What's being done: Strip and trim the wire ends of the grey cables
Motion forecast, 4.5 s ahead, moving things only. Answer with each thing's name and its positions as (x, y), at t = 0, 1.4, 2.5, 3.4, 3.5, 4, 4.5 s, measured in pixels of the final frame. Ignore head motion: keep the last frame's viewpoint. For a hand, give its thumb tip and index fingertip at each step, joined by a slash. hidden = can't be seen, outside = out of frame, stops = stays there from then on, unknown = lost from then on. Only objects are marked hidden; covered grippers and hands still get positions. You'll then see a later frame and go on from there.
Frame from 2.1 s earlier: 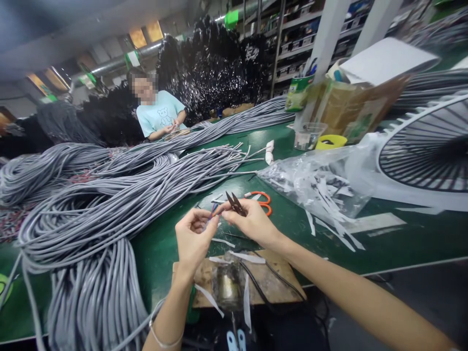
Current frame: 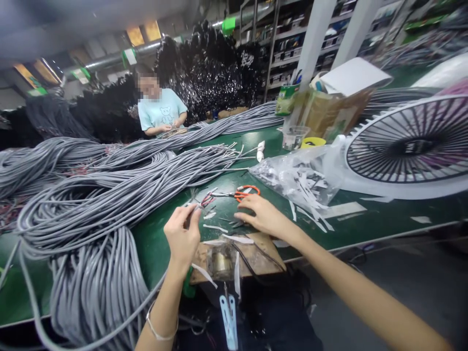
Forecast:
orange-handled scissors: (245, 192) (219, 191) (233, 195) (234, 198) (233, 200) (226, 204) (223, 208)
grey cable with exposed coloured wires: (197, 207) (197, 192) (204, 200) (199, 197) (197, 197) (195, 207) (189, 207)
left hand: (198, 209)/(200, 207) (192, 203)/(201, 194) (200, 207)/(213, 209) (200, 199)/(194, 193) (200, 197)/(198, 201) (194, 208)/(195, 211) (190, 208)/(191, 212)
right hand: (238, 213)/(236, 210) (202, 199)/(213, 194) (217, 189)/(225, 192) (218, 190)/(225, 193) (216, 193)/(224, 197) (210, 200)/(223, 204) (209, 202)/(223, 208)

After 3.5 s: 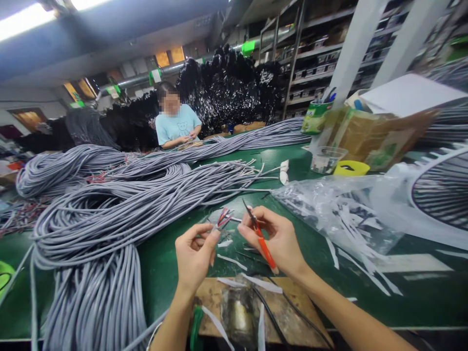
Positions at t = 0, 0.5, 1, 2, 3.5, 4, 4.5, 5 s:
orange-handled scissors: (261, 239) (251, 242) (248, 247) (243, 242) (245, 252) stops
grey cable with exposed coloured wires: (216, 227) (212, 240) (205, 238) (210, 236) (216, 240) (216, 241) (216, 237) (216, 237)
left hand: (219, 229)/(215, 230) (212, 242)/(213, 245) (207, 241)/(208, 247) (210, 239)/(213, 240) (219, 245)/(222, 245) (220, 245)/(222, 245) stops
right hand: (239, 225)/(249, 231) (231, 232)/(246, 240) (230, 235)/(246, 245) (237, 236)/(244, 240) (235, 241)/(246, 253) (238, 242)/(249, 255) (235, 248)/(253, 253) (234, 247)/(254, 252)

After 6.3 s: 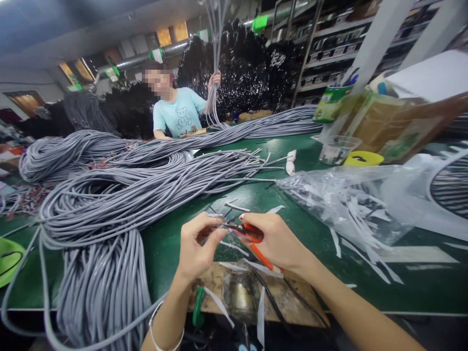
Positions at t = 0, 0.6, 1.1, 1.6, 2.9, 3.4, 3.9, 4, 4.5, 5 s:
orange-handled scissors: (251, 239) (250, 243) (251, 241) (250, 238) (258, 228) (251, 233) (250, 230) (250, 231) (251, 232) (270, 213)
right hand: (243, 231)/(255, 238) (238, 234)/(254, 242) (241, 232)/(252, 240) (244, 230)/(250, 237) (246, 222)/(257, 230) (249, 229)/(242, 225) (250, 227)/(241, 223) (250, 228)/(242, 224) (255, 227)/(250, 233) (245, 208)/(249, 219)

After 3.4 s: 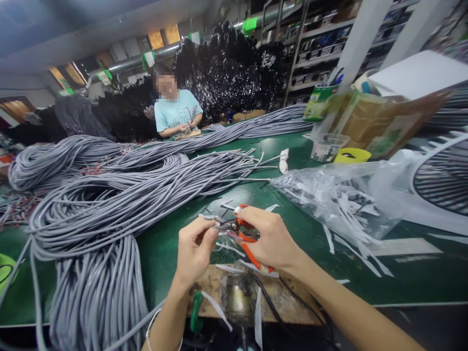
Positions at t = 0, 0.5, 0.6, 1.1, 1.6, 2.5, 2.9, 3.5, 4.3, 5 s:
orange-handled scissors: (245, 235) (245, 232) (245, 232) (246, 234) (262, 214) (269, 221) (279, 255) outside outside (271, 227)
grey cable with exposed coloured wires: (216, 225) (214, 225) (215, 225) (217, 225) (221, 227) (217, 240) (229, 268) outside outside (226, 222)
left hand: (217, 226)/(223, 232) (216, 226)/(218, 227) (216, 227)/(220, 228) (220, 226)/(223, 230) (224, 228)/(224, 230) (214, 225)/(216, 235) (222, 253)/(228, 260) outside outside (224, 226)/(226, 226)
right hand: (244, 230)/(236, 227) (244, 229)/(236, 225) (245, 229)/(237, 226) (249, 228)/(244, 234) (238, 210)/(243, 221) (239, 226)/(255, 225) (249, 272)/(266, 266) outside outside (255, 217)/(260, 218)

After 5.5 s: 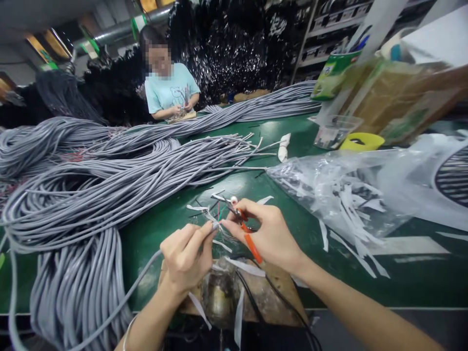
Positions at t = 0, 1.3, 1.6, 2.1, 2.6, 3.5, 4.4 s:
orange-handled scissors: (246, 231) (255, 239) (257, 246) (253, 244) (253, 245) (252, 248) (248, 250)
grey cable with exposed coloured wires: (214, 225) (221, 255) (222, 256) (220, 250) (219, 249) (220, 250) (212, 242)
left hand: (211, 229)/(214, 226) (221, 252)/(221, 255) (223, 252)/(223, 256) (222, 249)/(219, 251) (221, 249)/(218, 249) (218, 249)/(219, 250) (211, 236)/(210, 250)
right hand: (225, 218)/(233, 223) (227, 253)/(239, 248) (230, 251)/(237, 248) (237, 247)/(238, 246) (236, 244)/(238, 244) (236, 250)/(239, 247) (217, 247)/(222, 241)

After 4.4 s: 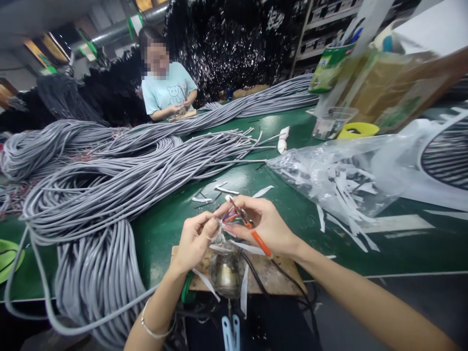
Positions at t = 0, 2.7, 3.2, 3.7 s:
orange-handled scissors: (251, 227) (238, 209) stops
grey cable with exposed coloured wires: (219, 223) (216, 212) stops
right hand: (223, 227)/(228, 222) (220, 213)/(235, 208) (219, 214)/(236, 208) (218, 213)/(232, 209)

